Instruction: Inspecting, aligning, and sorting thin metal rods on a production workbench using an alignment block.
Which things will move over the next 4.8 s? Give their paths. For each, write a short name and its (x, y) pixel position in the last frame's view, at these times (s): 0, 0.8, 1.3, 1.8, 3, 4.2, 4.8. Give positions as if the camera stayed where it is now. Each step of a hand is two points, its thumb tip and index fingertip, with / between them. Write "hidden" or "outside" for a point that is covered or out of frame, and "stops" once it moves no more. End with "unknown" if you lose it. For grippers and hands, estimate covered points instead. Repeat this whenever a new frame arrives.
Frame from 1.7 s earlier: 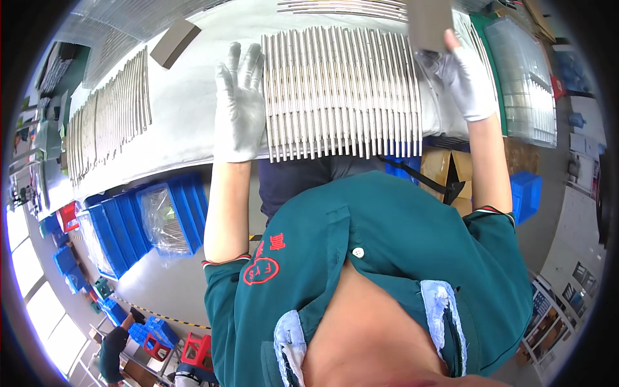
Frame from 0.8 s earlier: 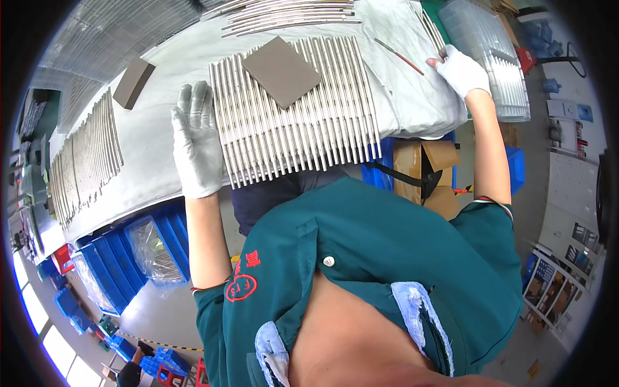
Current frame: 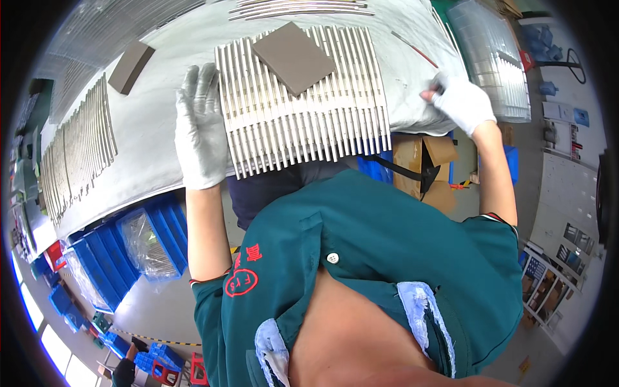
gray sponge block: (293, 58) (288, 57) (397, 17) (449, 17) (416, 20) (404, 15) hidden
left hand: (172, 97)/(196, 68) (174, 95)/(195, 67) (180, 94)/(202, 64) (173, 97)/(202, 69) (97, 143)/(116, 108) (338, 155)/(338, 102) (373, 164)/(387, 115)
right hand: (426, 88)/(437, 84) (302, 112)/(288, 48) (387, 32)/(405, 3) (464, 32)/(474, 18) (398, 8)/outside (381, 4)/outside (384, 4)/outside

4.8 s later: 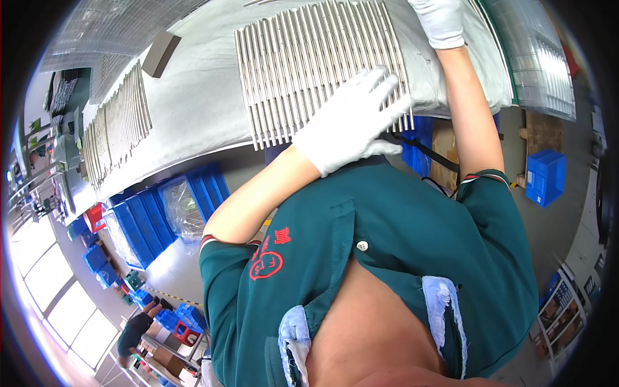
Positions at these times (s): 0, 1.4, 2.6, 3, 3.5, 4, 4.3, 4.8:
gray sponge block: hidden outside outside outside (368, 2) (418, 0) outside outside
left hand: (396, 145)/(410, 93) (209, 69)/(211, 43) (132, 121)/(142, 97) (135, 122)/(143, 97) (135, 122)/(145, 96) (135, 116)/(146, 90) stops
right hand: outside outside outside outside (375, 30)/outside outside outside outside

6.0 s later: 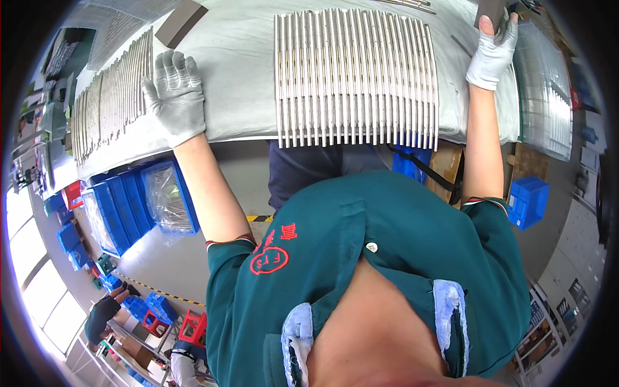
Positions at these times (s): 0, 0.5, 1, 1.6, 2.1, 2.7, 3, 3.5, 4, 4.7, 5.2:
gray sponge block: (490, 14) (489, 10) (488, 7) (489, 5) (487, 20) (482, 43) (479, 57) (470, 84) (449, 69) (415, 113) (415, 113)
single metal rod: hidden hidden hidden hidden hidden hidden hidden (429, 85) (430, 102) (431, 29) outside
left hand: (138, 87)/(155, 60) (140, 86)/(157, 59) (128, 107)/(141, 74) (132, 99)/(148, 69) (136, 88)/(161, 55) (174, 124)/(204, 128) (359, 151)/(367, 158) (416, 135)/(414, 137) (419, 144)/(419, 166) (391, 76)/(359, 35) (387, 16)/(366, 16)
right hand: (482, 17)/(513, 17) (480, 16)/(511, 16) (483, 17)/(513, 17) (481, 15)/(512, 15) (474, 11)/(504, 8) (454, 4)/outside (458, 25)/(484, 3) (458, 104)/(468, 44) (434, 88)/(445, 32) (427, 32)/(418, 17) outside

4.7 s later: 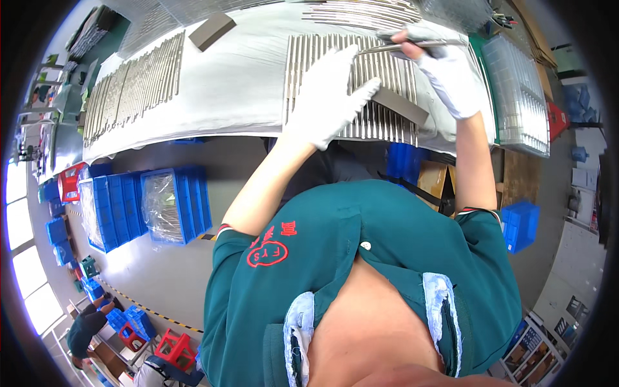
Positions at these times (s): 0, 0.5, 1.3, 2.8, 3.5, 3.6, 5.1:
gray sponge block: (399, 104) (399, 104) (362, 61) (264, 75) (300, 61) (308, 62) (270, 63)
single metal rod: (406, 45) (387, 11) (267, 91) (281, 108) (284, 95) (285, 95) (282, 104)
left hand: (376, 83)/(352, 53) (373, 38)/(359, 41) (263, 125)/(283, 131) (276, 127)/(292, 125) stops
right hand: (403, 48)/(397, 39) (394, 6)/outside (371, 74)/(390, 33) (298, 94)/(254, 79) (325, 82)/(284, 67) (334, 83)/(293, 66) (301, 81)/(257, 69)

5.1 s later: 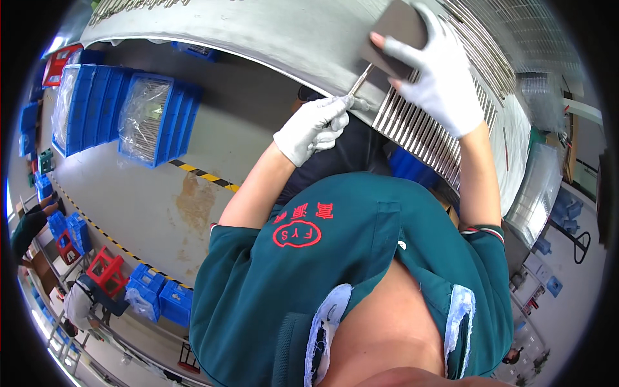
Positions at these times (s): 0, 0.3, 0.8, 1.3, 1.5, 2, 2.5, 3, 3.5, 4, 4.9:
gray sponge block: (396, 39) (433, 65) (396, 59) (438, 69) (428, 67) (416, 52) (459, 89) (541, 137) (529, 123) (526, 117) (531, 124)
single metal rod: (362, 77) (365, 68) (354, 85) (361, 67) (359, 67) (358, 67) (348, 65) (286, 64) (378, 63) (368, 87) (368, 87)
left hand: (346, 97)/(358, 108) (342, 97)/(357, 105) (344, 98)/(351, 106) (336, 92)/(354, 108) (333, 93)/(351, 109) (335, 92)/(351, 106) (322, 85)/(343, 102) (289, 65)/(296, 69) (369, 52)/(395, 50) (454, 79)/(469, 58) (452, 82)/(464, 57)
right hand: (399, 72)/(372, 31) (427, 97)/(415, 53) (397, 90)/(371, 51) (428, 105)/(428, 58) (419, 105)/(417, 59) (418, 88)/(404, 45) (442, 119)/(457, 76) (526, 126)/(546, 141) (515, 120)/(535, 129) (511, 115)/(533, 125) (518, 119)/(537, 131)

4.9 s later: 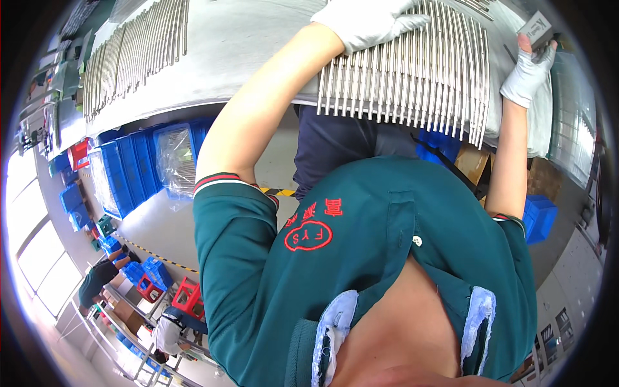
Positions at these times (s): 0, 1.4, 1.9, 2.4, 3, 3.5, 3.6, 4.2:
gray sponge block: (537, 32) (538, 36) (541, 68) hidden hidden hidden hidden hidden
row of metal rods: (405, 68) (395, 66) (374, 61) (383, 54) (369, 58) (378, 57) stops
left hand: (421, 20)/outside (455, 42)/(458, 9) (418, 29)/outside (497, 89)/(504, 64) (449, 71)/(461, 45) (490, 91)/(498, 68) (478, 85)/(489, 62) (491, 88)/(496, 56)

